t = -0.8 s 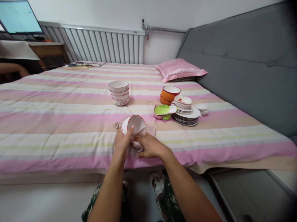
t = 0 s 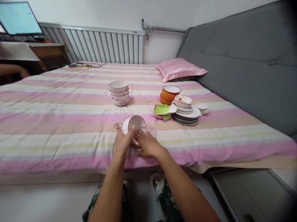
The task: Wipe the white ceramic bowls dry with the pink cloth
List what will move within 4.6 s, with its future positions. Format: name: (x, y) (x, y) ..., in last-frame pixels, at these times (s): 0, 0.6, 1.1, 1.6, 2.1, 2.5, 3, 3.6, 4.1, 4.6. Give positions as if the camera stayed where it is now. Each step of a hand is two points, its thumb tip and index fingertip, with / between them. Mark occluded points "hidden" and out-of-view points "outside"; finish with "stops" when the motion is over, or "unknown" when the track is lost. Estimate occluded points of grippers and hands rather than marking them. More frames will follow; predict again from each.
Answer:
left hand: (135, 125)/(130, 123) (134, 130)/(127, 126) (131, 131)/(127, 130) (127, 132)/(123, 125) (129, 135)/(126, 138) (127, 131)/(125, 128) (131, 136)/(126, 140) (128, 132)/(125, 136) (130, 135)/(127, 140) (131, 135)/(127, 140)
right hand: (137, 154)/(132, 136) (136, 142)/(133, 133) (135, 143)/(130, 135) (137, 143)/(134, 133) stops

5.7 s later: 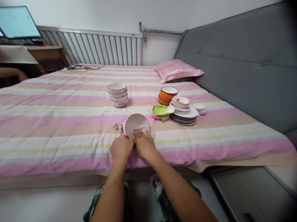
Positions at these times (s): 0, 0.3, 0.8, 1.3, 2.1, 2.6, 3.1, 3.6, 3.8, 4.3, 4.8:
left hand: (130, 137)/(126, 142) (128, 135)/(126, 140) (128, 136)/(126, 141) (131, 137)/(127, 143) (131, 137)/(127, 143) (127, 135)/(126, 140) (129, 136)/(127, 141) (129, 135)/(125, 137) (129, 132)/(125, 130) (131, 124)/(131, 126) (133, 123)/(131, 124)

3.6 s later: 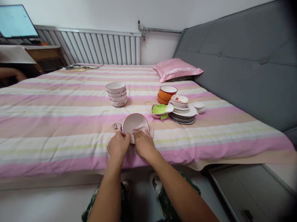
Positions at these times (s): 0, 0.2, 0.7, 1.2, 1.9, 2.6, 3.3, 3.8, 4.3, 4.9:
pink cloth: (142, 130) (141, 130) (141, 131) (142, 132) (141, 132) (144, 131) (142, 134) (137, 139) (136, 135) (142, 126)
left hand: (127, 134)/(124, 136) (127, 131)/(124, 130) (129, 123)/(129, 125) (131, 122)/(130, 124) (134, 126)/(130, 123) (136, 129)/(130, 123) (133, 125)/(127, 126) (134, 126)/(127, 125) (133, 125)/(125, 123) (130, 124)/(121, 123)
right hand: (136, 141)/(133, 134) (136, 142)/(133, 134) (136, 142)/(133, 133) (135, 142)/(133, 135) (132, 145)/(134, 131) (129, 144)/(129, 127) (131, 146)/(127, 135) (138, 137)/(138, 130) (143, 127)/(141, 127) (152, 118)/(150, 119)

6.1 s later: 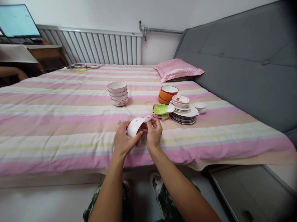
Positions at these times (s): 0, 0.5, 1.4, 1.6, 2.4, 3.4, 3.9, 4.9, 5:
pink cloth: (143, 132) (150, 128) (146, 129) (145, 128) (146, 131) (144, 132) (144, 133) (144, 136) (144, 136)
left hand: (141, 132)/(133, 123) (135, 132)/(131, 122) (139, 133)/(133, 123) (138, 131)/(132, 123) (141, 134)/(135, 124) (139, 134)/(134, 124) stops
right hand: (148, 118)/(148, 119) (135, 128)/(132, 125) (154, 114)/(152, 116) (154, 115)/(153, 117) (149, 118)/(148, 118) (148, 121)/(142, 116) (148, 121)/(143, 116) (149, 127)/(146, 127) (149, 128)/(146, 127)

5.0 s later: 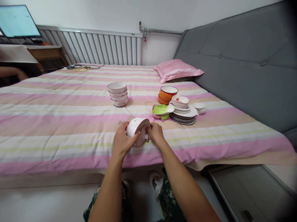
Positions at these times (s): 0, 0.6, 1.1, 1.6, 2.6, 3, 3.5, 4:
white ceramic bowl with red rim: (137, 129) (136, 129) (134, 129) (131, 130) (136, 126) (136, 126) (136, 126) (132, 127)
pink cloth: (143, 136) (143, 133) (140, 137) (138, 141) (148, 129) (148, 129) (147, 129) (132, 140)
left hand: (137, 133)/(132, 123) (138, 134)/(133, 124) (137, 134)/(132, 123) (137, 134)/(133, 123) (124, 121)/(131, 121) (130, 125)/(132, 123) (133, 126)/(128, 123) (130, 128)/(125, 125)
right hand: (149, 128)/(146, 127) (148, 122)/(143, 116) (142, 123)/(135, 119) (137, 126)/(129, 124) (128, 133)/(123, 135) (128, 133)/(123, 136) (128, 135)/(124, 140) (137, 134)/(130, 137)

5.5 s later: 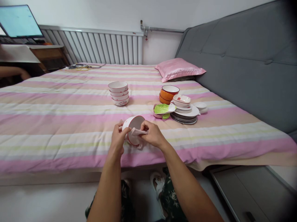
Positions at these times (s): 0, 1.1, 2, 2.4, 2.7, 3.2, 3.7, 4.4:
pink cloth: (136, 136) (135, 139) (147, 131) (147, 132) (147, 132) (148, 134) stops
right hand: (140, 135)/(143, 131) (131, 135)/(132, 137) (125, 138)/(128, 136) (126, 139)/(128, 137) (128, 143)/(129, 139) (139, 145)/(134, 142) (139, 144)/(134, 143) (137, 149)/(133, 150)

